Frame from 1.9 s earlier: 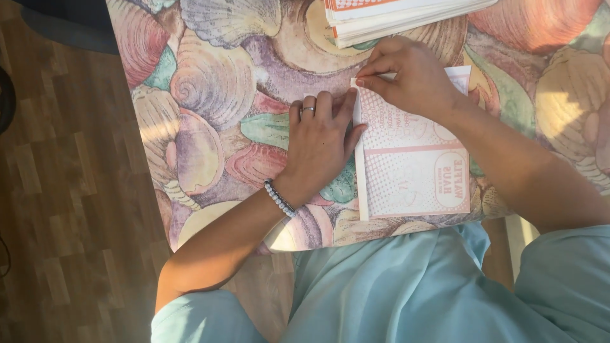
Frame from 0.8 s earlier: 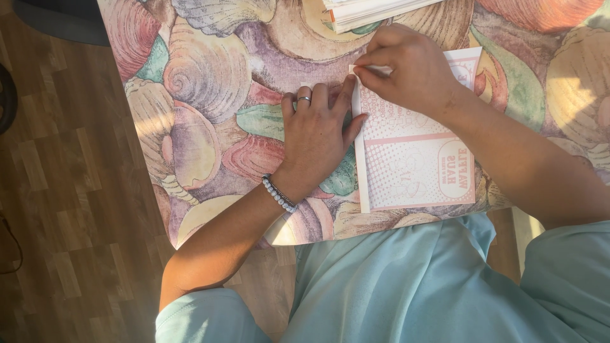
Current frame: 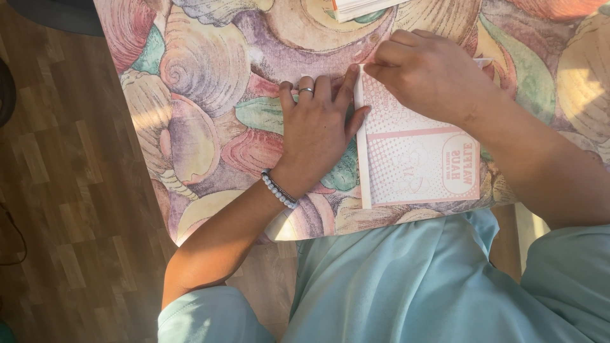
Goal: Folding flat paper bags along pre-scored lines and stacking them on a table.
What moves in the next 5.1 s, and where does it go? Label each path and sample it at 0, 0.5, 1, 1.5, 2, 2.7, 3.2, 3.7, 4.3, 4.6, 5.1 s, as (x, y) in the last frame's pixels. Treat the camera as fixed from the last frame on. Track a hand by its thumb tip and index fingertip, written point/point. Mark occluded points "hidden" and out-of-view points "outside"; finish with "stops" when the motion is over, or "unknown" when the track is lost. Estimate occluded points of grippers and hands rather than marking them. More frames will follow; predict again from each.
left hand: (369, 107)/(353, 67) (367, 107)/(351, 65) (369, 108)/(350, 65) (371, 106)/(366, 46) (369, 100)/(375, 56) (373, 107)/(386, 58) (369, 98)/(396, 61) (381, 91)/(396, 58) (381, 90)/(406, 54) (383, 85)/(405, 53) (368, 82)/(374, 71)
right hand: (372, 67)/(383, 71) (376, 70)/(389, 75) (378, 67)/(389, 73) (392, 66)/(398, 81) (478, 49)/(448, 54) (474, 68)/(427, 58) (473, 66)/(417, 68) (468, 68)/(434, 61) (477, 46)/(480, 70) (519, 53)/(505, 60) (482, 60)/(462, 52)

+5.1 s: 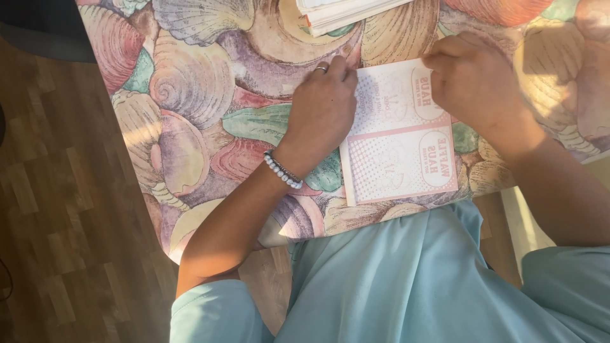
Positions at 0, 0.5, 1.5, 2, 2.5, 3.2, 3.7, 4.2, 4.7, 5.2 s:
white and orange Waffle Haus paper bag: (396, 131) (395, 133) (414, 101) (447, 61) (425, 90) (395, 56) (410, 44) (411, 51) (395, 57) (371, 57)
left hand: (344, 91)/(349, 80) (346, 92)/(358, 70) (386, 60)/(365, 62) (375, 62)/(380, 47) (358, 62)/(373, 57) (354, 25)/(363, 16) (364, 53)/outside (358, 51)/(354, 29) (352, 47)/(352, 25) (318, 33)/(325, 22)
right hand: (444, 66)/(426, 60) (445, 51)/(426, 36) (465, 67)/(465, 33) (468, 55)/(483, 32) (468, 69)/(470, 51) (509, 67)/outside (401, 23)/outside (410, 31)/(440, 12) (399, 43)/(437, 20) (405, 43)/(430, 12)

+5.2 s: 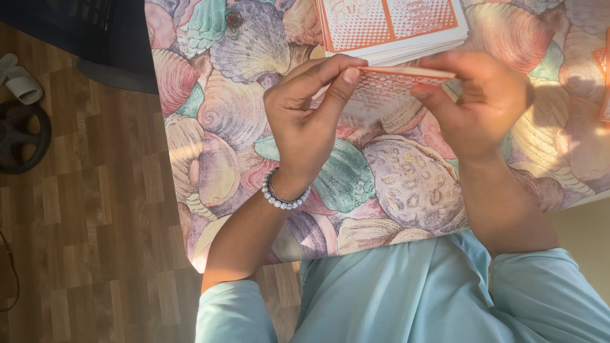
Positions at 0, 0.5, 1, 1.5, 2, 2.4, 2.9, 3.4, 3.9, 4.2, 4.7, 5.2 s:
white and orange Waffle Haus paper bag: (389, 91) (365, 85) (358, 99) (377, 100) (407, 128) (390, 115) (417, 98) (409, 116) stops
left hand: (353, 70)/(357, 63) (349, 71)/(350, 57) (333, 69)/(332, 67) (344, 73)/(344, 69) (368, 84)/(369, 77) (359, 81)/(359, 74) (356, 115)/(355, 98) (375, 144)/(385, 119) (382, 151)/(385, 116) (381, 149)/(397, 121) (376, 146)/(395, 120) (385, 153)/(393, 115)
right hand: (415, 83)/(434, 62) (378, 116)/(390, 91) (394, 127)/(431, 60) (422, 99)/(430, 97) (445, 67)/(451, 61) (354, 119)/(373, 96) (397, 138)/(393, 136) (414, 150)/(406, 148) (420, 145)/(411, 142) (420, 147)/(411, 144) (405, 150)/(399, 148) (431, 140)/(417, 140)

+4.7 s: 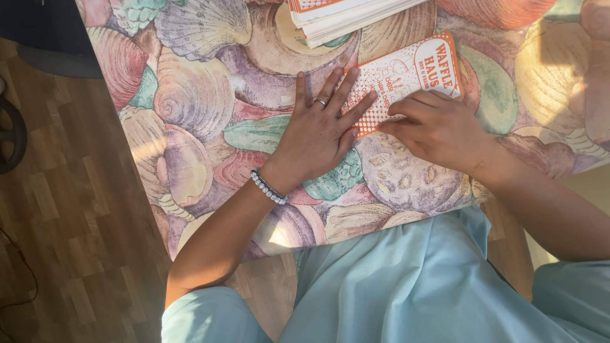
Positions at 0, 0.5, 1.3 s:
left hand: (358, 127)/(378, 93) (369, 133)/(376, 87) (379, 128)/(385, 78)
right hand: (391, 129)/(385, 126) (421, 113)/(404, 115) (459, 97)/(435, 99)

